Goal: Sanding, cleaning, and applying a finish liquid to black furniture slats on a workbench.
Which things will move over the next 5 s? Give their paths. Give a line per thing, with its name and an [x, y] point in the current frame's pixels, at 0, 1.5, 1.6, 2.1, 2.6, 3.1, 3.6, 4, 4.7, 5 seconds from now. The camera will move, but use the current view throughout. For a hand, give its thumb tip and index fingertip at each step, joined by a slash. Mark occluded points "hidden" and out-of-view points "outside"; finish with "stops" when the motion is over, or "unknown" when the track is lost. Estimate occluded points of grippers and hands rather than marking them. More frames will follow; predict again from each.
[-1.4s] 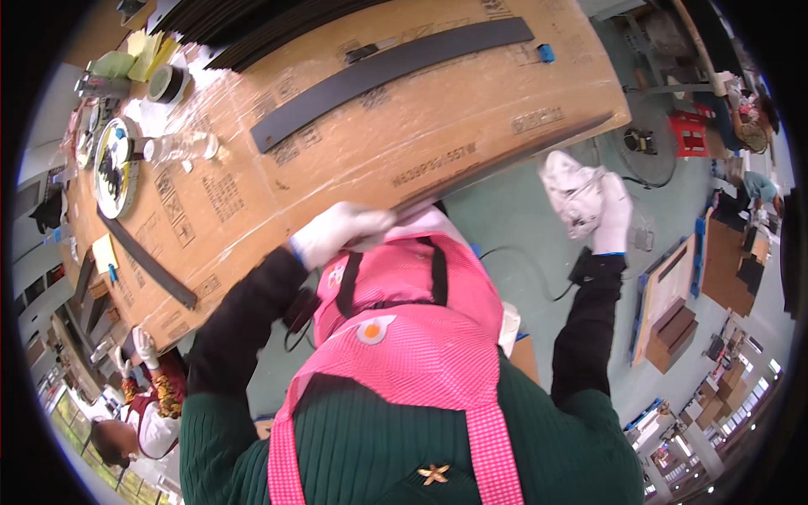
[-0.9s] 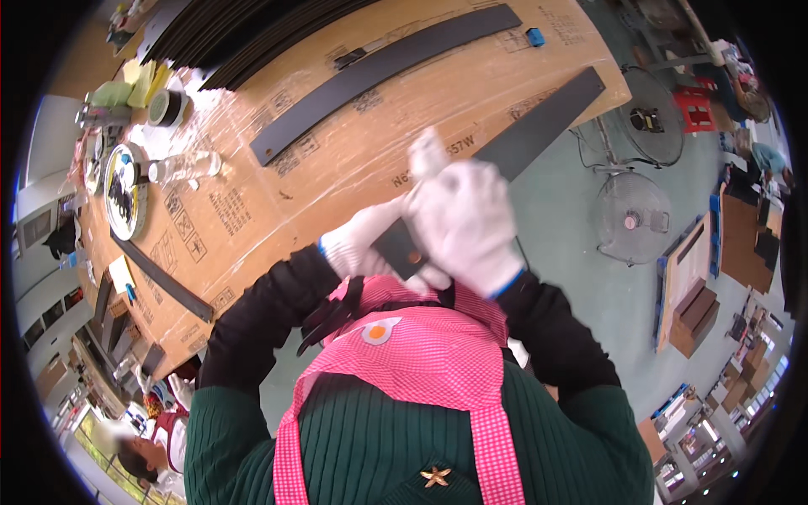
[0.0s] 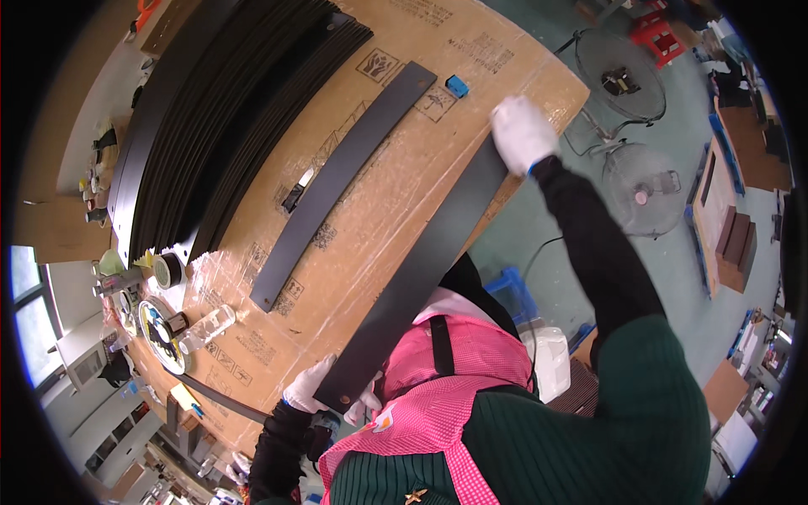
long black slat: [432, 250] [393, 228] [382, 215] [273, 121] [253, 137] stops
long black slat: [335, 177] [335, 177] [335, 177] [335, 177] [335, 177] [348, 180] [407, 259] [417, 244] [399, 263] [402, 260]
white wiping cloth: [511, 124] [530, 117] [528, 115] [530, 116] [531, 116] [530, 114] [558, 117] [375, 255] [500, 160] [489, 163]
left hand: [340, 407]/[333, 354] [303, 336]/[270, 310] [292, 335]/[257, 309] [221, 219]/[193, 195] [283, 220]/[252, 203] [322, 256]/[285, 234] [377, 320]/[346, 295] [379, 315]/[353, 288] [382, 306]/[355, 281] [384, 305]/[358, 278]
right hand: [499, 117]/[508, 122] [523, 92]/[527, 87] [521, 94]/[525, 88] [525, 95]/[528, 90] [524, 95]/[529, 92] [520, 89]/[526, 85] [558, 80]/[553, 77] [387, 253]/[385, 226] [483, 158]/[490, 156] [476, 155]/[489, 147]

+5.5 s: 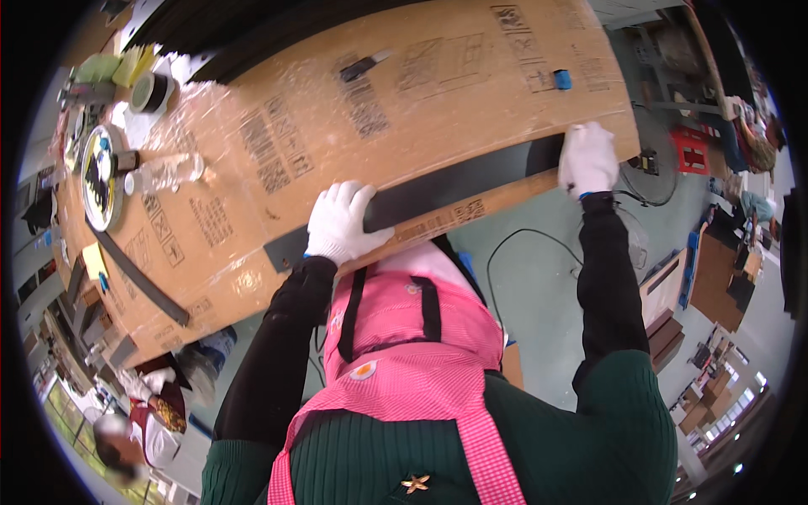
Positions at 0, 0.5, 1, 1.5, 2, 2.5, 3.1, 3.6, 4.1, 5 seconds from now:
white wiping cloth: [574, 154] [463, 186] [298, 226] [375, 211] [372, 229] [354, 239] [297, 236] [391, 211] [408, 226] [404, 231]
left hand: [386, 230]/[372, 189] [360, 243]/[336, 191] [296, 262]/[271, 229] [298, 266]/[273, 232] [297, 264]/[270, 232] [297, 262]/[268, 231] [293, 260]/[269, 228] [294, 265]/[268, 233] stops
right hand: [571, 136]/[578, 137] [455, 195]/[462, 196] [296, 256]/[298, 244] [364, 215]/[372, 213] [346, 207]/[355, 208] [327, 237]/[339, 232] [290, 261]/[296, 250] [385, 225]/[390, 221] [386, 226]/[394, 219] [381, 220]/[395, 218]

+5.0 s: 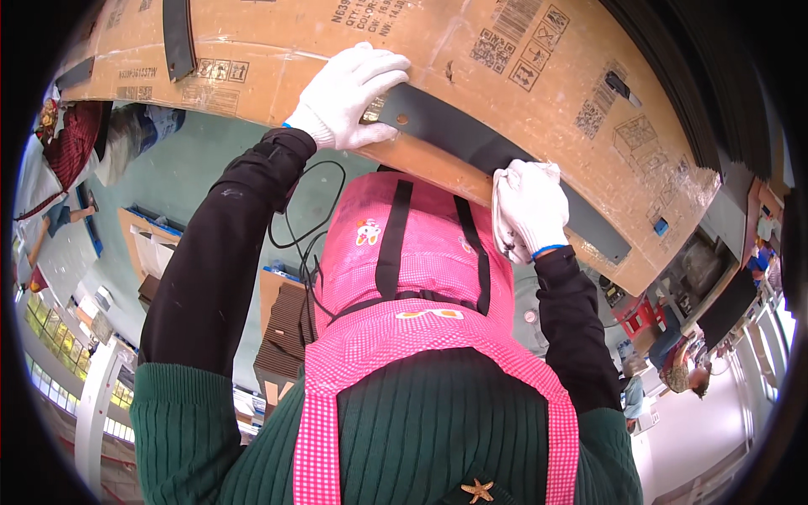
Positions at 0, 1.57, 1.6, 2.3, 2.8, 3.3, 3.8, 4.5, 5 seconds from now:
white wiping cloth: [511, 202] [575, 212] [563, 196] [592, 251] [599, 253] [559, 198] [556, 195] [536, 200] [505, 173]
clear plastic bottle with white cap: [278, 0] [278, 0] [278, 0] [278, 0] outside [445, 162] [456, 164] [443, 110] [356, 14]
left hand: [385, 126]/[404, 74] [367, 122]/[388, 71] [367, 122]/[388, 71] [363, 129]/[384, 66] outside [435, 179]/[440, 145] [437, 169]/[444, 144] [430, 112]/[435, 54] outside
right hand: [505, 176]/[511, 184] [571, 210]/[577, 210] [558, 189]/[562, 190] [619, 241]/[613, 245] [626, 241]/[624, 243] [566, 175]/[570, 177] [566, 173]/[570, 175] [535, 184]/[536, 179] [494, 170]/[501, 167]

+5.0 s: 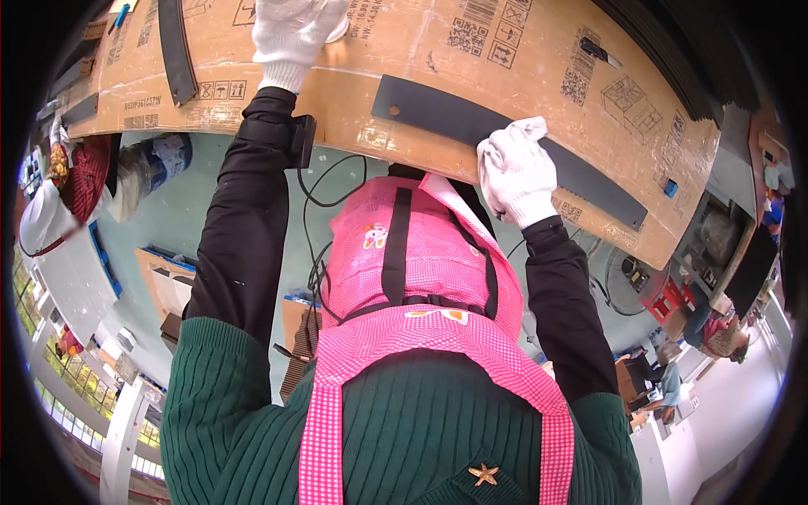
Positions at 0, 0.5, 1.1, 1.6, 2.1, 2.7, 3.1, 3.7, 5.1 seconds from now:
white wiping cloth: [502, 154] [516, 186] [512, 187] [489, 168] [474, 162] [482, 161] [482, 162] [445, 146] [568, 189]
clear plastic bottle with white cap: [328, 18] [317, 31] stops
left hand: [333, 7]/outside [354, 108]/[329, 72] [372, 122]/[377, 75] [372, 123]/[377, 74] [372, 124]/[377, 77] [371, 124]/[377, 78] [371, 124]/[377, 77] [378, 121]/[383, 75] [371, 122]/[372, 75]
right hand: [491, 153]/[497, 149] [507, 162]/[514, 160] [508, 156]/[512, 159] [487, 150]/[492, 149] [463, 149]/[469, 149] [470, 149]/[477, 148] [468, 148]/[477, 148] [434, 124]/[443, 127] [581, 158]/[580, 161]

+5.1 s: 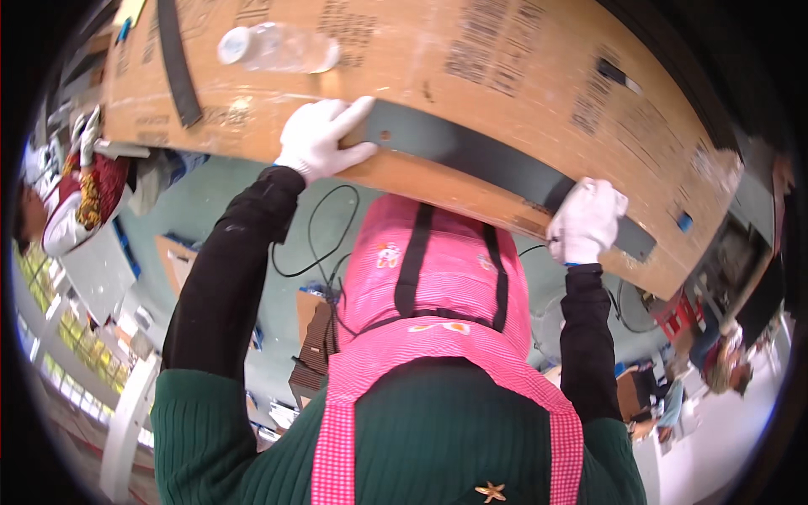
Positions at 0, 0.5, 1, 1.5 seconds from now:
white wiping cloth: [571, 217] [401, 130] [406, 134] [406, 155]
left hand: [368, 146]/[368, 98] [376, 140]/[375, 92] stops
right hand: [588, 186]/[586, 189] [378, 107]/[392, 101] [384, 94]/[400, 90] [384, 134]/[393, 129]

